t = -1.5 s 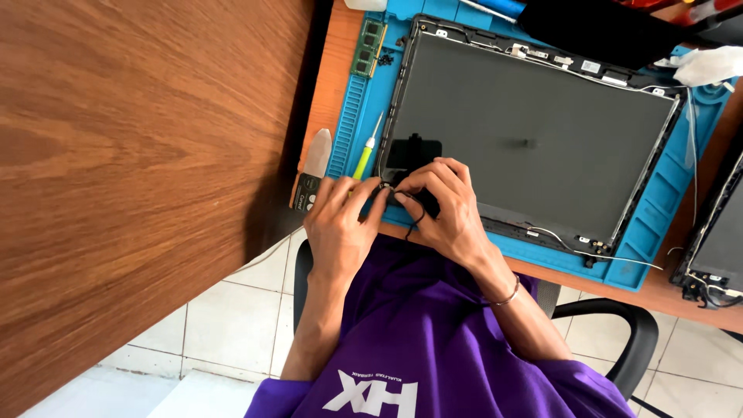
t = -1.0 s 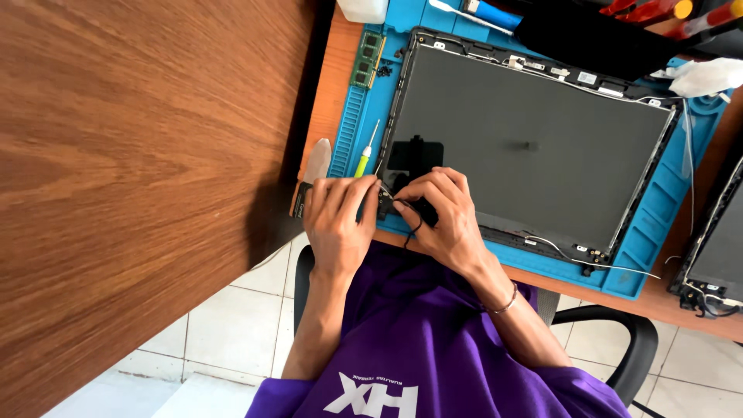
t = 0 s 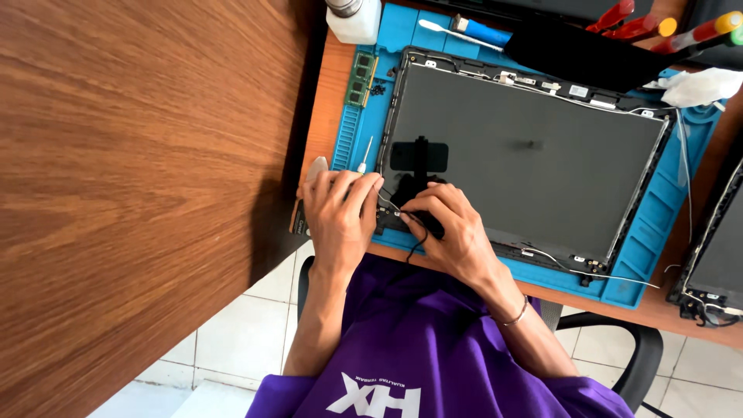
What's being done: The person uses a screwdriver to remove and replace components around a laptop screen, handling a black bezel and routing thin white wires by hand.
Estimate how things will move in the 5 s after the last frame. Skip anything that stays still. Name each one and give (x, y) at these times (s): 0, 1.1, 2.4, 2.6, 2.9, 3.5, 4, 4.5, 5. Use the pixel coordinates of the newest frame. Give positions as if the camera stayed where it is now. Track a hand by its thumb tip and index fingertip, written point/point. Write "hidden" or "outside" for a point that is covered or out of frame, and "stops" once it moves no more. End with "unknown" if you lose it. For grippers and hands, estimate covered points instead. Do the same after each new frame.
thin white antenna wire: (387, 199) (394, 178) (390, 167) (388, 165) (380, 155) (386, 160) (391, 157) (392, 142) (389, 141)
thin black antenna wire: (419, 239) (431, 233) (431, 223) (431, 222) (429, 221) (436, 218) (442, 217) (435, 202) (416, 196)
left hand: (382, 183)/(377, 175) (385, 162)/(378, 157) (386, 128)/(379, 126) (385, 127)/(380, 126) (375, 118)/(370, 115) (382, 109)/(378, 104) (386, 106)/(383, 104) (390, 81)/(383, 78) (391, 80)/(392, 71)
right hand: (404, 219)/(408, 206) (421, 207)/(425, 195) (419, 203)/(422, 190) (418, 202)/(422, 190) (416, 201)/(420, 190) (423, 198)/(425, 187) (430, 195)/(433, 185) (420, 186)/(423, 173) (417, 185)/(419, 172)

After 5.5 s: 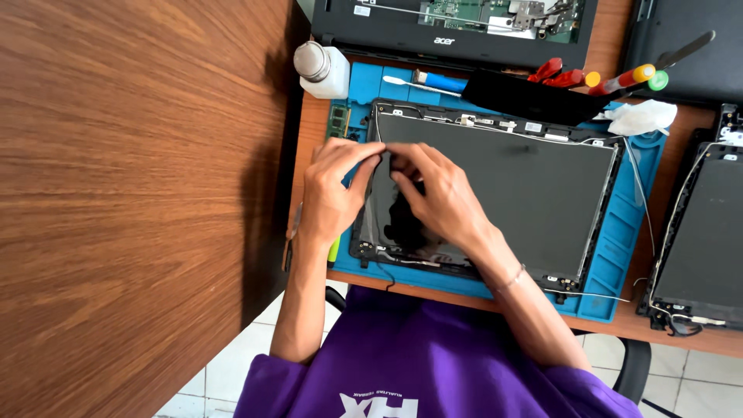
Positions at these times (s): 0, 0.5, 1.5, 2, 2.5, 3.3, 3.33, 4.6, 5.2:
thin white antenna wire: (370, 197) (364, 181) (364, 215) (369, 209) (365, 228) (364, 239) (364, 239) (366, 238) (427, 113)
thin black antenna wire: (377, 226) (372, 214) (378, 256) (376, 262) (374, 263) (418, 105) (418, 105) (423, 107) (376, 265)
left hand: (377, 159)/(378, 144) (370, 131)/(367, 121) (380, 98)/(375, 100) (390, 102)/(382, 97) (390, 97)/(383, 98) (410, 102)/(404, 101) (411, 100)/(405, 100) (417, 95)/(414, 97) (417, 116)/(413, 119)
right hand: (396, 178)/(391, 150) (394, 167)/(383, 138) (443, 168)/(443, 133) stops

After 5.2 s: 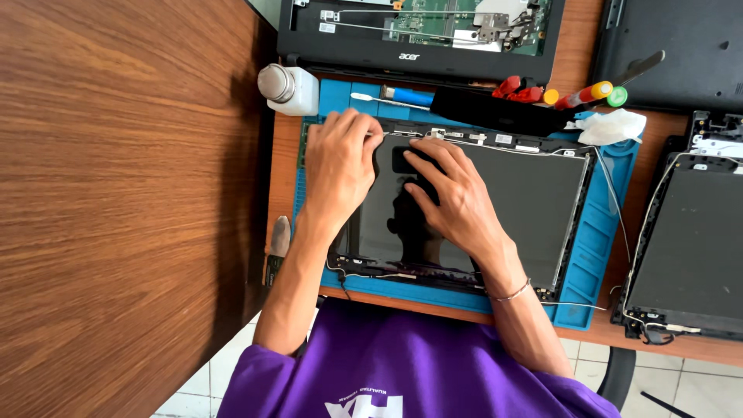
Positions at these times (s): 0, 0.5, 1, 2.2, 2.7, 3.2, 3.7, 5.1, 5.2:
thin white antenna wire: (389, 132) (395, 133) (397, 132) (407, 134) (420, 138) (426, 140) (433, 142) (439, 142) (440, 142)
left hand: (379, 136)/(375, 139) (386, 128)/(381, 131) (389, 126)/(385, 127) (399, 128)/(392, 125) (398, 139)/(393, 140) (399, 142)/(395, 141) (412, 138)/(417, 136) (424, 127)/(424, 127) (420, 127)/(424, 130)
right hand: (410, 189)/(407, 154) (410, 191)/(408, 155) (411, 190)/(411, 154) (423, 184)/(423, 156) (459, 165)/(463, 145) (466, 154)/(468, 137) (465, 155)/(465, 139) (460, 157)/(465, 140) (459, 158)/(464, 141)

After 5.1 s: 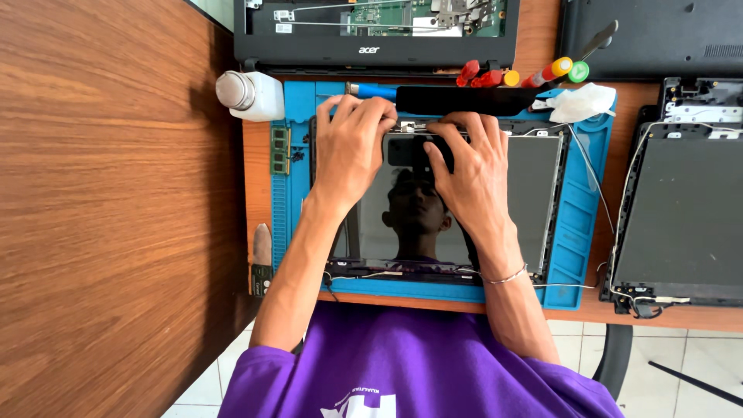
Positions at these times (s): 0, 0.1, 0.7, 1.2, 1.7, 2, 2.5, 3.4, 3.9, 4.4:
thin black antenna wire: (330, 286) (329, 287) (328, 287) (328, 286) (373, 195) (399, 142) (396, 144) (333, 293) stops
left hand: (390, 119)/(390, 120) (387, 120)/(390, 122) (391, 123)/(391, 123) (392, 123)/(389, 122) (397, 144)/(396, 142) (389, 159)/(389, 156) (382, 158)/(380, 154) (385, 127)/(393, 120) (374, 139)/(378, 131) (312, 178)/(317, 165)
right hand: (429, 146)/(432, 128) (429, 147)/(431, 129) (432, 145)/(434, 135) (440, 137)/(440, 132) (433, 134)/(437, 131) (422, 135)/(427, 131) (417, 132)/(421, 128) (426, 130)/(426, 124) (471, 149)/(468, 140) (485, 200)/(490, 178)

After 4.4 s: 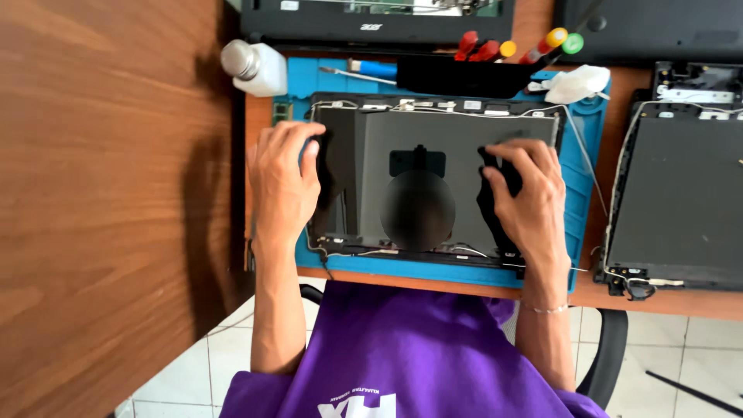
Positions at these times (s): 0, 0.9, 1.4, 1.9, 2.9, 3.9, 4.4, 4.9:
green-handled screwdriver: (301, 214) (301, 214) (301, 214) (301, 214) (301, 214) (301, 214) (295, 218) (311, 252)
left hand: (317, 145)/(321, 131) (367, 260)/(370, 258) (366, 262)/(371, 262) (324, 255)/(327, 245) (323, 239)/(318, 222) (307, 212)/(313, 205) (297, 226)/(288, 224) (302, 265)/(297, 261)
right hand: (485, 172)/(490, 149) (485, 271)/(487, 261) (452, 268)/(457, 254) (432, 260)/(436, 248) (517, 241)/(556, 220) (546, 227)/(573, 209) (506, 238)/(517, 229) (370, 267)/(361, 249)

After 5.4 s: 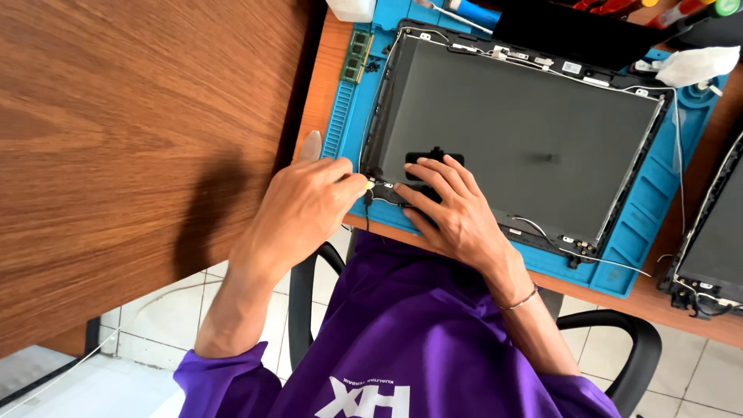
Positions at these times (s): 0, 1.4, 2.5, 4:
left hand: (357, 189)/(354, 188) (367, 186)/(373, 184) (361, 187)/(367, 183) (364, 191)/(367, 188)

